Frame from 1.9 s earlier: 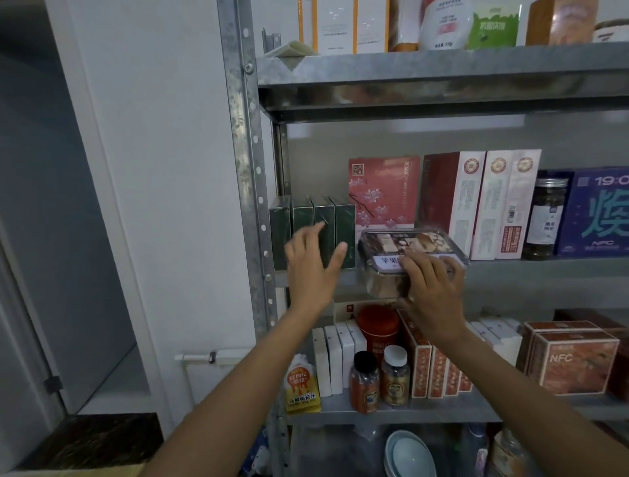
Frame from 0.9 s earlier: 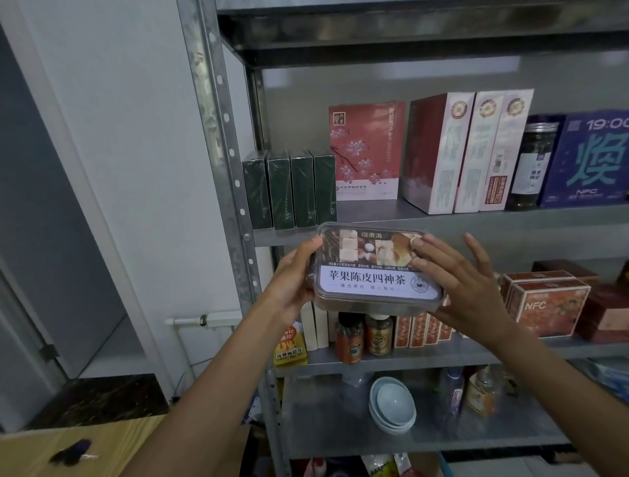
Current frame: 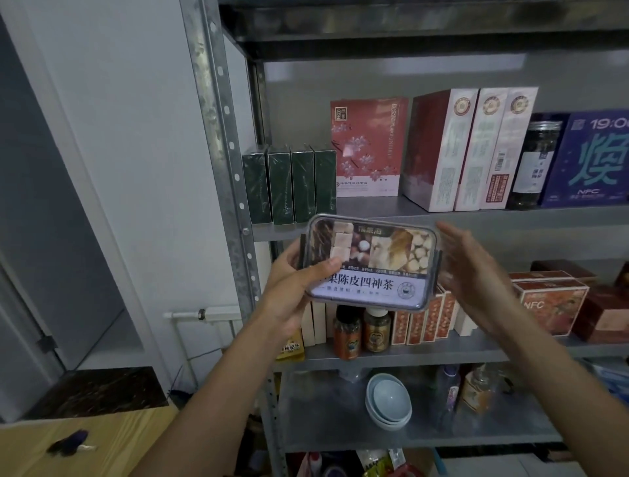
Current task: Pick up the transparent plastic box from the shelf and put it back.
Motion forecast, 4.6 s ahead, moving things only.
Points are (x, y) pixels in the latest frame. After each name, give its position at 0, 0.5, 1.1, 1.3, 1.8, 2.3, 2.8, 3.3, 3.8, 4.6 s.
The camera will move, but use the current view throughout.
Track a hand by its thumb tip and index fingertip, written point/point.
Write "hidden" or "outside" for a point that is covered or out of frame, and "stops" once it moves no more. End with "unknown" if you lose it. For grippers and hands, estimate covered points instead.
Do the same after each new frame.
transparent plastic tea box: (371, 262) (379, 256) (374, 280) (387, 264) (387, 265) (405, 246) (399, 261) (413, 236) (386, 236) (400, 241)
left hand: (340, 271)/(330, 248) (353, 265)/(352, 250) (368, 255)/(366, 266) (353, 244)/(355, 248) (344, 245)/(350, 260) (380, 251)/(368, 259) (358, 224)/(356, 239) (359, 210)/(367, 230) (375, 238)/(335, 193) (362, 262)/(373, 206)
right hand: (447, 235)/(428, 224) (401, 279)/(400, 254) (403, 262)/(392, 259) (415, 254)/(407, 257) (442, 245)/(418, 267) (428, 240)/(410, 243) (424, 219)/(401, 235) (442, 229)/(457, 197) (450, 216)/(396, 237) (439, 222)/(420, 234)

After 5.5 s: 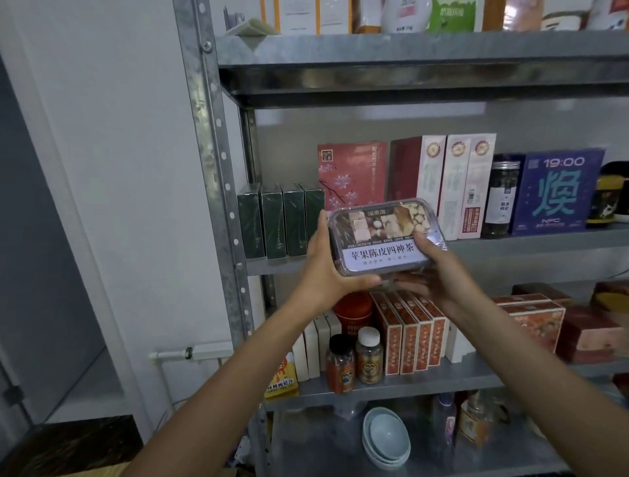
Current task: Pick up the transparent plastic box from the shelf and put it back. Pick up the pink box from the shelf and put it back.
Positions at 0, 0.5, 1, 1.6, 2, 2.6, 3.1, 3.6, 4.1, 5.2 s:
transparent plastic tea box: (386, 239) (373, 243) (375, 237) (362, 229) stops
pink blossom box: (352, 181) (352, 181) (352, 181) (352, 181) (352, 181) (352, 181) (353, 182) (359, 180) (366, 146) (354, 149)
left hand: (381, 278)/(328, 209) (357, 259)/(317, 217) (357, 252)/(324, 214) (352, 237)/(324, 217) (339, 213)/(313, 173) (324, 204)/(302, 188) (326, 206)/(300, 187) (323, 211)/(299, 185) (336, 188)/(311, 133) (321, 137)/(322, 155)
right hand: (408, 237)/(401, 248) (389, 259)/(389, 253) (388, 251)/(422, 226) (368, 236)/(376, 218) (364, 228)/(369, 213) (355, 189)/(356, 143) (361, 178)/(357, 138) (373, 177)/(366, 150) (381, 155)/(388, 118) (384, 209)/(380, 177)

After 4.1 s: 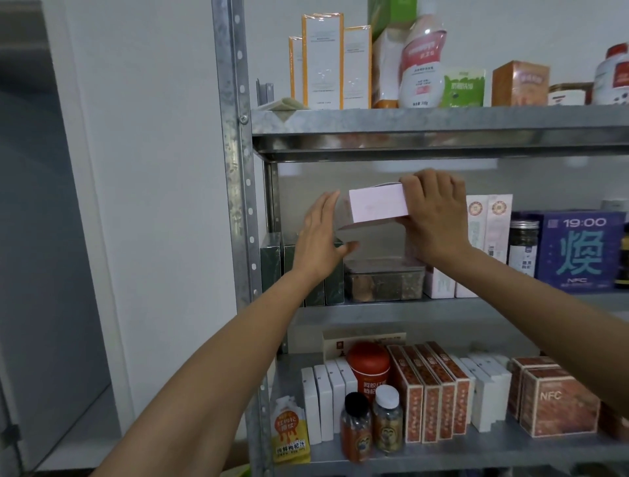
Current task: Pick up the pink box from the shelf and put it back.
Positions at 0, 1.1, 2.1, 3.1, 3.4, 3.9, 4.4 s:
pink blossom box: (385, 206) (377, 211) (399, 260) (416, 378) (428, 417) (450, 445) (440, 433)
left hand: (356, 243)/(333, 192) (345, 201)/(345, 216) (381, 280)/(368, 286) (379, 414)/(386, 376) (400, 450)/(400, 409) outside/(400, 428) outside/(354, 390)
right hand: (401, 214)/(408, 183) (406, 271)/(401, 237) (416, 294)/(410, 289) (444, 372)/(428, 362) (445, 404)/(435, 398) (573, 413)/(508, 378) (552, 373)/(483, 378)

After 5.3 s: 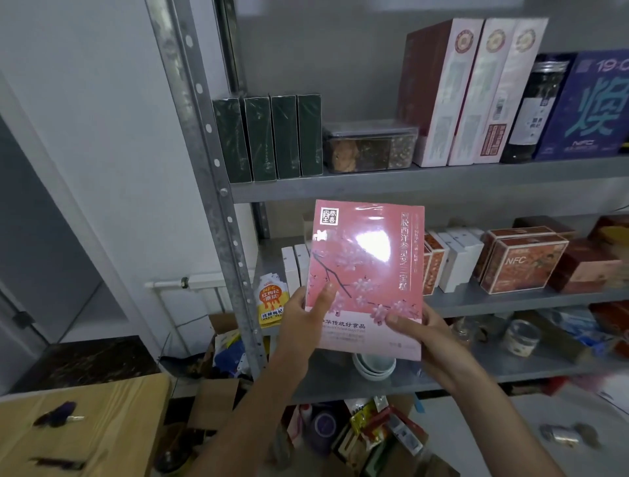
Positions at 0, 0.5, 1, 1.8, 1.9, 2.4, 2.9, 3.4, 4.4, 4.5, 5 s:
pink blossom box: (367, 278) (379, 275) (375, 268) (448, 146) (472, 84) (403, 8) (367, 61) (357, 84) stops
pink blossom box: (440, 91) (440, 91) (440, 91) (440, 91) (440, 91) (440, 91) (440, 91) (440, 91) (466, 68) (478, 62) (483, 192)
left hand: (330, 283)/(330, 292) (367, 279)/(341, 250) (384, 261)/(371, 246) (390, 193)/(377, 138) (349, 134)/(336, 98) (307, 109)/(287, 98) (309, 110)/(285, 105) (309, 112)/(285, 107) (314, 115)/(287, 98) (316, 115)/(289, 85) (398, 173)/(405, 181)
right hand: (381, 325)/(382, 295) (374, 312)/(401, 297) (358, 342)/(387, 287) (457, 176)/(493, 87) (479, 125)/(533, 39) (408, 42)/outside (361, 46)/(362, 2) (357, 59)/(342, 32) (461, 66)/(495, 26) (478, 75)/(517, 35) (569, 98)/(614, 63)

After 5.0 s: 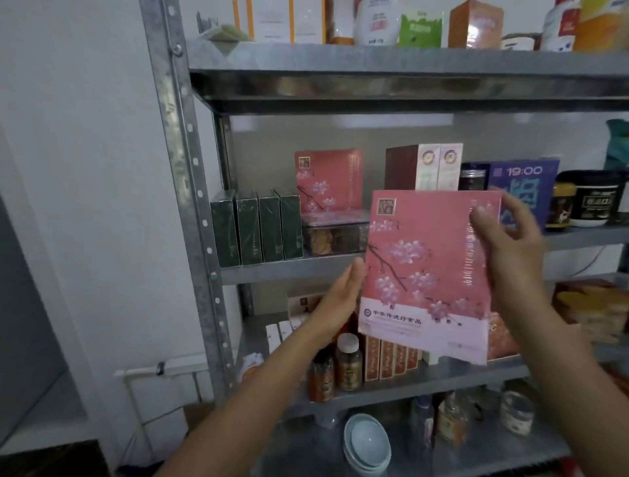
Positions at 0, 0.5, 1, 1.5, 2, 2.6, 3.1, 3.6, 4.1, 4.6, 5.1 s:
pink blossom box: (429, 273) (380, 319) (372, 358) (380, 373) (397, 363) (404, 352) (355, 357) (389, 359) (387, 335) (422, 318) (482, 203)
left hand: (364, 258)/(373, 261) (331, 301)/(344, 321) (354, 377)/(337, 366) (394, 449)/(369, 370) (371, 408)/(344, 354) (395, 415)/(346, 337) (318, 365)/(310, 349) (376, 383)/(344, 339) (368, 388)/(353, 337) (373, 340)/(374, 313) (365, 217)/(348, 183)
right hand: (478, 204)/(500, 183) (409, 362)/(400, 341) (401, 392)/(387, 387) (396, 371)/(384, 373) (478, 331)/(431, 328) (493, 277)/(444, 295) (413, 332)/(406, 337) (417, 324)/(427, 314) (423, 318)/(426, 303) (440, 356)/(445, 318) (451, 245)/(521, 230)

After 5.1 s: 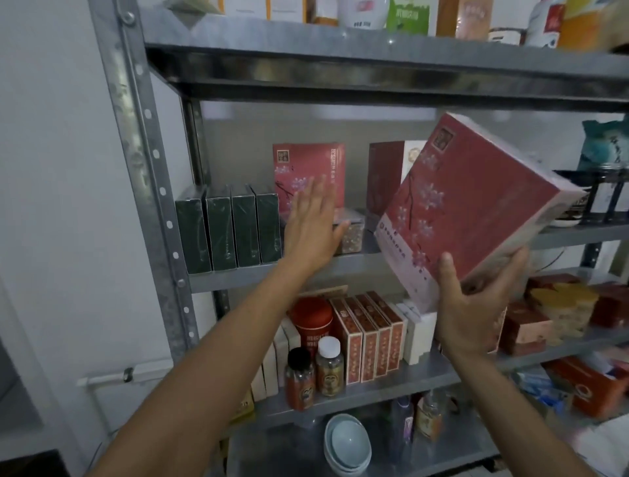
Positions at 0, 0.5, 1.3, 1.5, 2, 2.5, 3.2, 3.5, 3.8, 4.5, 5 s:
pink blossom box: (470, 208) (417, 205) (387, 203) (375, 197) stops
pink blossom box: (393, 175) (393, 175) (393, 175) (393, 175) (409, 197) (447, 184) (452, 360) (413, 361) (420, 369) (434, 369) (466, 366)
left hand: (348, 220)/(331, 183) (335, 231)/(319, 219) (332, 229)/(320, 215) (333, 230)/(320, 216) (335, 230)/(322, 213) (345, 246)/(321, 208) (424, 364)/(412, 356) (393, 365)/(374, 370) (406, 371)/(387, 378) (428, 424)/(405, 370) (458, 423)/(417, 368)
right hand: (440, 254)/(511, 238) (400, 231)/(462, 205) (373, 203)/(413, 178) (364, 203)/(397, 177) (405, 158)/(421, 134) (443, 212)/(490, 192) (493, 308)/(495, 292) (461, 377)/(442, 361) (464, 396)/(449, 387) (510, 338)/(475, 338) (548, 299)/(506, 313)

